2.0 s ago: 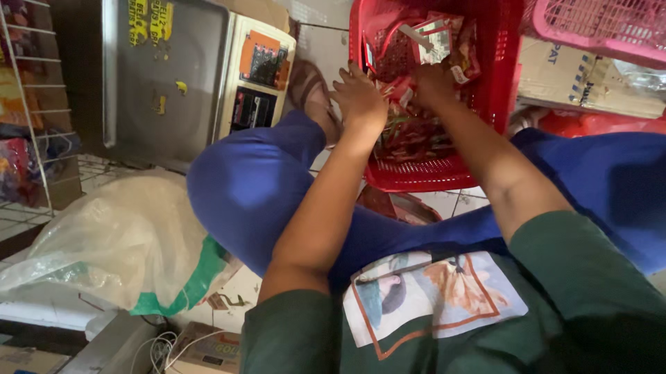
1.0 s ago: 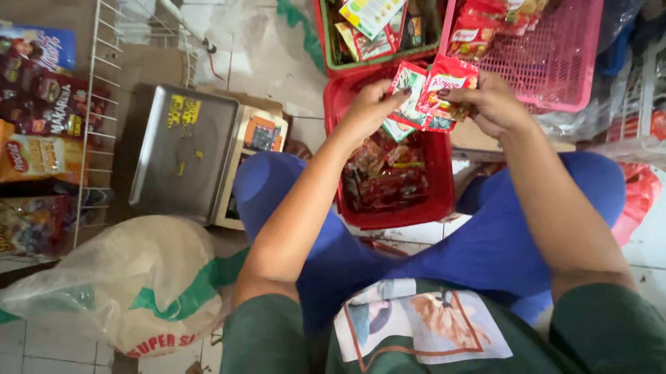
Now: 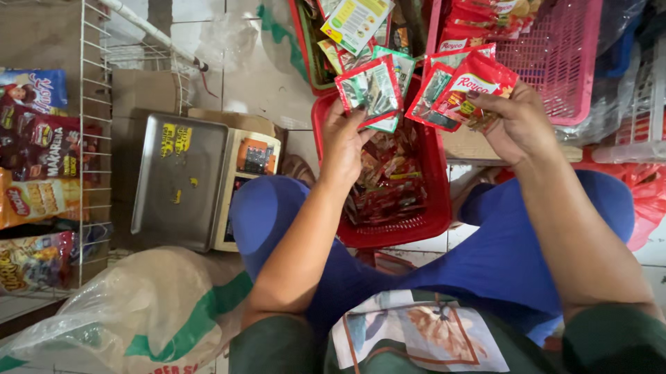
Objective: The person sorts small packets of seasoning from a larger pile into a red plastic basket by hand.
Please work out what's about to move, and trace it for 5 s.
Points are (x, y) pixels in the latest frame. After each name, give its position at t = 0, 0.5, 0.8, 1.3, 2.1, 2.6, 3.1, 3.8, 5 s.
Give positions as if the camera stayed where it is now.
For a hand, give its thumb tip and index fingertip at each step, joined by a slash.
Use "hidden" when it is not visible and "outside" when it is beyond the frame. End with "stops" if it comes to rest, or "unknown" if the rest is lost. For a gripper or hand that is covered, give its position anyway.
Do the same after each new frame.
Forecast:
red Royco seasoning packet: (477, 89) (472, 94) (479, 90) (473, 95) (449, 100) (446, 104) (465, 95) hidden hidden
red and brown Royco beef packet: (369, 91) (384, 102) (396, 107) (404, 126) (399, 114) (394, 107) (383, 105) (382, 103) (397, 97)
red and yellow Royco chicken packet: (433, 102) (430, 104) (446, 116) (442, 121) (428, 126) (424, 129) (418, 113) (421, 111) (433, 108)
red and yellow Royco chicken packet: (456, 60) (457, 64) (453, 68) (439, 83) (425, 82) (424, 80) (421, 72) (427, 73) (441, 73)
green and white seasoning packet: (393, 87) hidden hidden hidden (351, 132) stops
left hand: (362, 110)/(359, 92) (362, 123)/(381, 115) (370, 129)/(387, 124) (381, 139)/(397, 132) (410, 125)/(413, 110) (404, 124)/(404, 106) (397, 125)/(394, 106) (398, 121)/(397, 103) (408, 116)/(408, 97)
right hand: (477, 97)/(471, 77) (472, 101)/(469, 70) (479, 96)/(474, 76) (471, 106)/(468, 86) (449, 107)/(450, 88) (446, 109)/(454, 89) (481, 89)/(488, 81) unknown

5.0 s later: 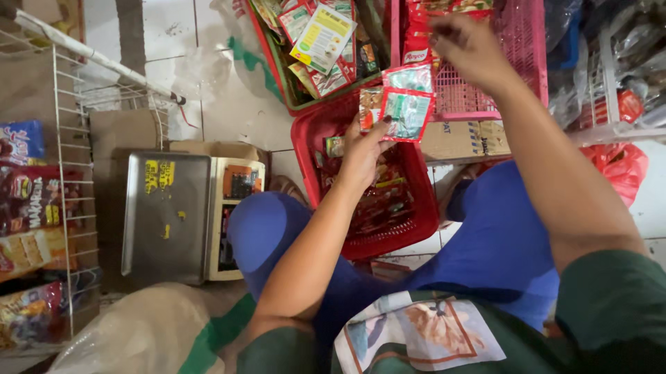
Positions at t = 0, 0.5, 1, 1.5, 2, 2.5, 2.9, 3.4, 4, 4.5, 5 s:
red and brown Royco beef packet: (370, 108) (368, 106) (354, 103) (341, 98) (339, 98) (343, 101) (362, 100) (384, 112) (380, 133) hidden hidden
red and yellow Royco chicken packet: (406, 114) (406, 112) (385, 108) (382, 121) (393, 110) (401, 102) (448, 70) (449, 71) (414, 127) (392, 136) (400, 126)
red and yellow Royco chicken packet: (408, 81) (420, 86) (392, 87) (364, 88) (363, 100) (368, 100) (412, 80) (412, 75) hidden hidden hidden
left hand: (384, 124)/(381, 106) (380, 121)/(380, 107) (350, 113)/(375, 104) (363, 119)/(366, 104) (352, 114)/(363, 100) (365, 120)/(370, 107) (348, 115)/(368, 99) (367, 119)/(376, 106) (373, 127)/(369, 121) (369, 117)/(377, 125) (370, 120)/(380, 118)
right hand: (439, 42)/(433, 23) (425, 103)/(427, 72) (411, 115)/(411, 108) (398, 123)/(402, 93) (407, 108)/(407, 102) (411, 102)/(411, 90) (438, 78)/(434, 62) (446, 78)/(442, 56) (427, 133)/(413, 116) (405, 141)/(404, 128) (405, 127)/(404, 101)

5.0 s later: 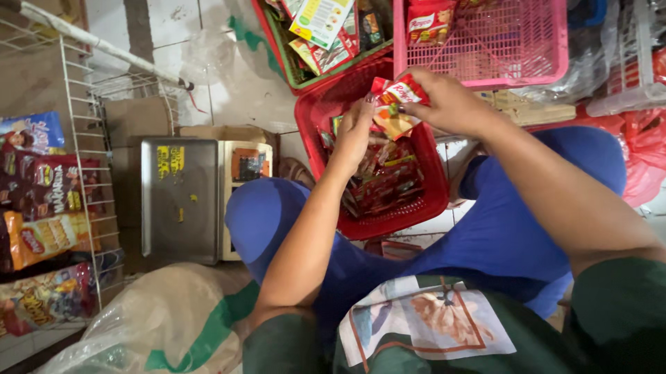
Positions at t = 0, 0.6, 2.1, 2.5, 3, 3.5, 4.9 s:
red and brown Royco beef packet: hidden hidden (380, 61) (372, 62) (346, 72) (360, 68) (356, 64)
red and yellow Royco chicken packet: (400, 107) (403, 118) (380, 94) (390, 95) (376, 94) (386, 94) (387, 89)
left hand: (368, 101)/(380, 98) (373, 104)/(382, 99) (359, 97)/(367, 86) (368, 100)/(368, 85) (351, 99)/(350, 88) (363, 97)/(363, 85) (363, 93)/(362, 79)
right hand: (404, 108)/(403, 80) (411, 119)/(400, 85) (398, 100)/(395, 78) (401, 96)/(398, 82) (445, 15)/(445, 5) unknown

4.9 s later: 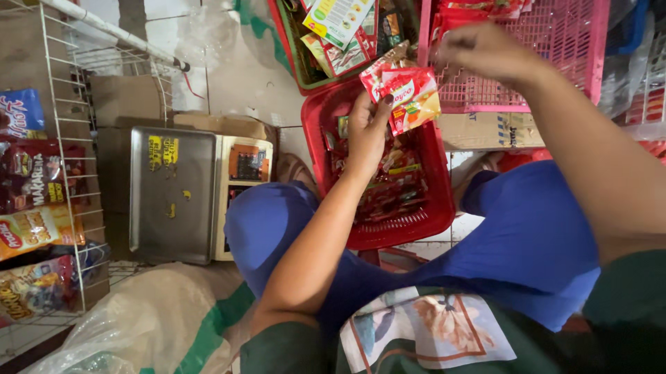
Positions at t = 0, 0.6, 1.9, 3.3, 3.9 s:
red and brown Royco beef packet: (383, 71) (355, 68) (355, 72) (364, 65) (374, 80)
red and yellow Royco chicken packet: (412, 99) (433, 60) (434, 53) (420, 73) (448, 49)
red and yellow Royco chicken packet: hidden (384, 79) (385, 83) (389, 83) (418, 60)
left hand: (387, 101)/(387, 86) (364, 93)/(368, 82) (363, 96)/(369, 84) (360, 93)/(368, 81) (358, 87)/(367, 78)
right hand: (437, 58)/(439, 54) (445, 66)/(438, 53) (456, 42)/(448, 44) (442, 65)/(438, 58) (468, 39)/(458, 28)

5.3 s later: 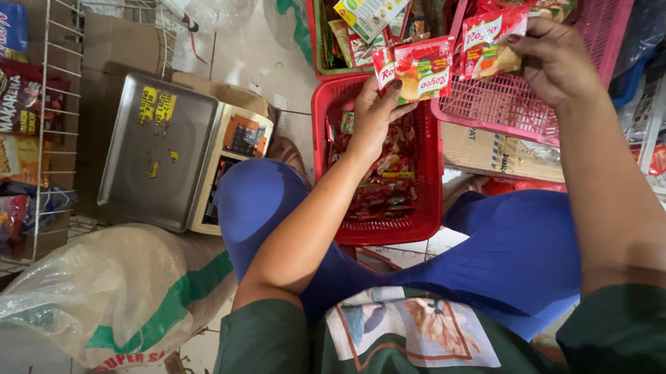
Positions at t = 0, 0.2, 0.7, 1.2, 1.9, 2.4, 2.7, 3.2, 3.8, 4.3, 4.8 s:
red and brown Royco beef packet: (387, 69) (386, 69) (410, 86) (420, 90) (413, 75) hidden hidden hidden (388, 61) (390, 66) (386, 60)
red and yellow Royco chicken packet: (493, 43) (495, 42) (439, 111) (444, 112) (485, 51) (426, 69) (543, 30) (476, 44) (482, 41) (455, 58) (541, 39)
red and yellow Royco chicken packet: (424, 70) (423, 70) hidden hidden hidden hidden hidden hidden (414, 82) (416, 88) (410, 83)
left hand: (398, 85)/(400, 69) (397, 86)/(398, 71) (409, 100)/(410, 85) (402, 91)/(411, 87) (386, 78)/(399, 71) (403, 88)/(406, 75) (408, 94)/(412, 84) (407, 93)/(412, 82) (390, 87)/(391, 75) stops
right hand: (517, 45)/(512, 31) (518, 44)/(515, 30) (460, 98)/(451, 84) (464, 97)/(458, 84) (500, 55)/(497, 35) (441, 76)/(439, 64) (554, 20)/(554, 13) (487, 47)/(483, 41) (490, 41)/(486, 40) (463, 62)/(458, 54) (567, 17)/(565, 18)

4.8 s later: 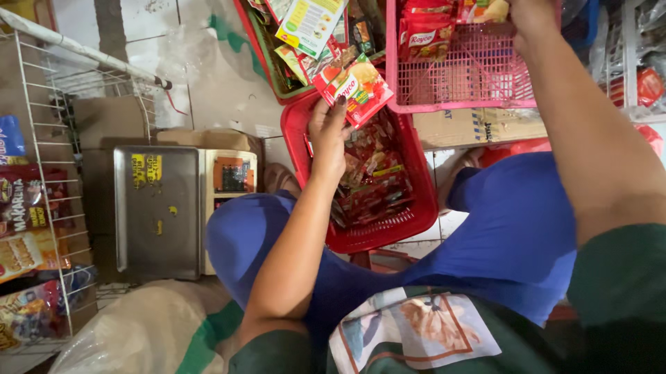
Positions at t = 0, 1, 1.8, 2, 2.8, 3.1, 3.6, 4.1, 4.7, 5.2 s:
red and brown Royco beef packet: (331, 77) (341, 76) (352, 82) (353, 84) (354, 84) (355, 84) (355, 84) (360, 83) (451, 22) (430, 43)
red and yellow Royco chicken packet: (483, 9) (467, 19) hidden hidden hidden hidden hidden hidden hidden hidden
red and yellow Royco chicken packet: (360, 91) (367, 94) (404, 49) (440, 15) (435, 34) (447, 45) (476, 19) (463, 36) (464, 48) hidden
left hand: (341, 102)/(342, 91) (347, 102)/(347, 89) (347, 101)/(349, 90) (347, 101)/(349, 89) (348, 101)/(350, 88) (347, 101)/(349, 88) (348, 101)/(352, 91) (352, 103)/(354, 89) (351, 102)/(360, 94) (355, 105)/(364, 94)
right hand: outside (482, 6)/outside (424, 41)/(423, 33) (468, 6)/(468, 1) (459, 41)/(457, 33) (474, 42)/(470, 36) (497, 10)/(498, 10) (453, 5)/(449, 1) (455, 20)/(454, 9) (453, 38)/(452, 30)

